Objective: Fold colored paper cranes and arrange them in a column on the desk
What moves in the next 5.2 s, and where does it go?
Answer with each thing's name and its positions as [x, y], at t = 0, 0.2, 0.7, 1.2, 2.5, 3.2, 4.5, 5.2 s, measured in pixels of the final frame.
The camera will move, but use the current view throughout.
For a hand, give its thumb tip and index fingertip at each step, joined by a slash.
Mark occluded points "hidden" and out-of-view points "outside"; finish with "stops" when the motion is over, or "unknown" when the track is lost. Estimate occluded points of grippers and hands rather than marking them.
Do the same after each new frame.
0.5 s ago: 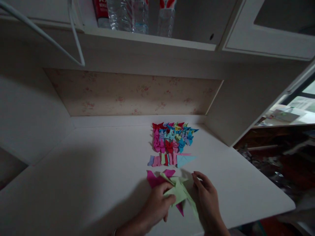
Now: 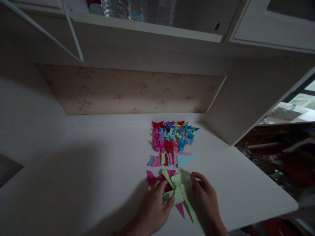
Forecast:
left hand: [174, 197]/[173, 185] [169, 198]/[172, 190] [128, 172]/[122, 182] [119, 166]/[120, 171] [121, 167]/[117, 177] stops
right hand: [193, 176]/[191, 175] [192, 176]/[192, 174] [144, 185]/[145, 185] unknown

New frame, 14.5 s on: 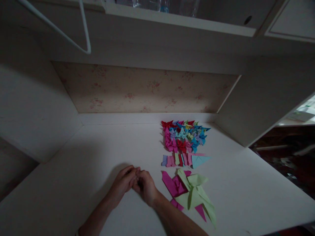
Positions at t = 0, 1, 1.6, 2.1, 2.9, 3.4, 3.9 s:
light green origami pinwheel: [194, 189] [194, 189] [194, 189] [194, 189] [194, 189] [194, 189] [199, 194]
left hand: [140, 168]/[134, 177] [140, 168]/[134, 176] [140, 168]/[134, 176] [140, 169]/[135, 177] [141, 168]/[135, 176] [141, 170]/[135, 178] [187, 206]/[188, 207]
right hand: [137, 171]/[132, 186] [137, 172]/[133, 184] [136, 171]/[133, 185] [136, 171]/[134, 184] [138, 172]/[134, 185] [138, 176]/[133, 187] [206, 209]/[201, 221]

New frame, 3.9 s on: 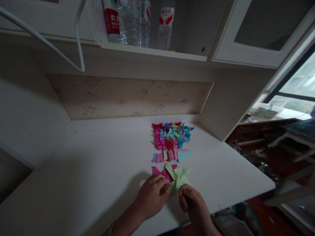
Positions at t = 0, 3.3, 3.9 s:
light green origami pinwheel: [179, 179] [97, 138] [97, 138]
magenta origami pinwheel: [164, 175] [82, 144] [82, 144]
bunch of folded colored paper triangles: [170, 156] [152, 167] [137, 155]
left hand: [169, 188]/[171, 189] [121, 156]/[125, 149] [136, 157]/[141, 155]
right hand: [182, 187]/[179, 197] [162, 170]/[159, 165] [139, 153]/[136, 155]

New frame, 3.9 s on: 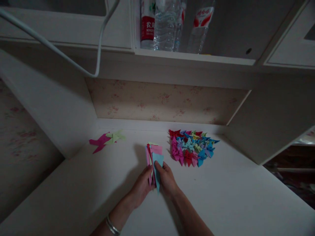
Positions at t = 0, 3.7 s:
bunch of folded colored paper triangles: [155, 164] [123, 134]
left hand: [153, 166]/[158, 165] [135, 148]/[134, 145]
right hand: [156, 162]/[153, 163] [165, 161]/[161, 170]

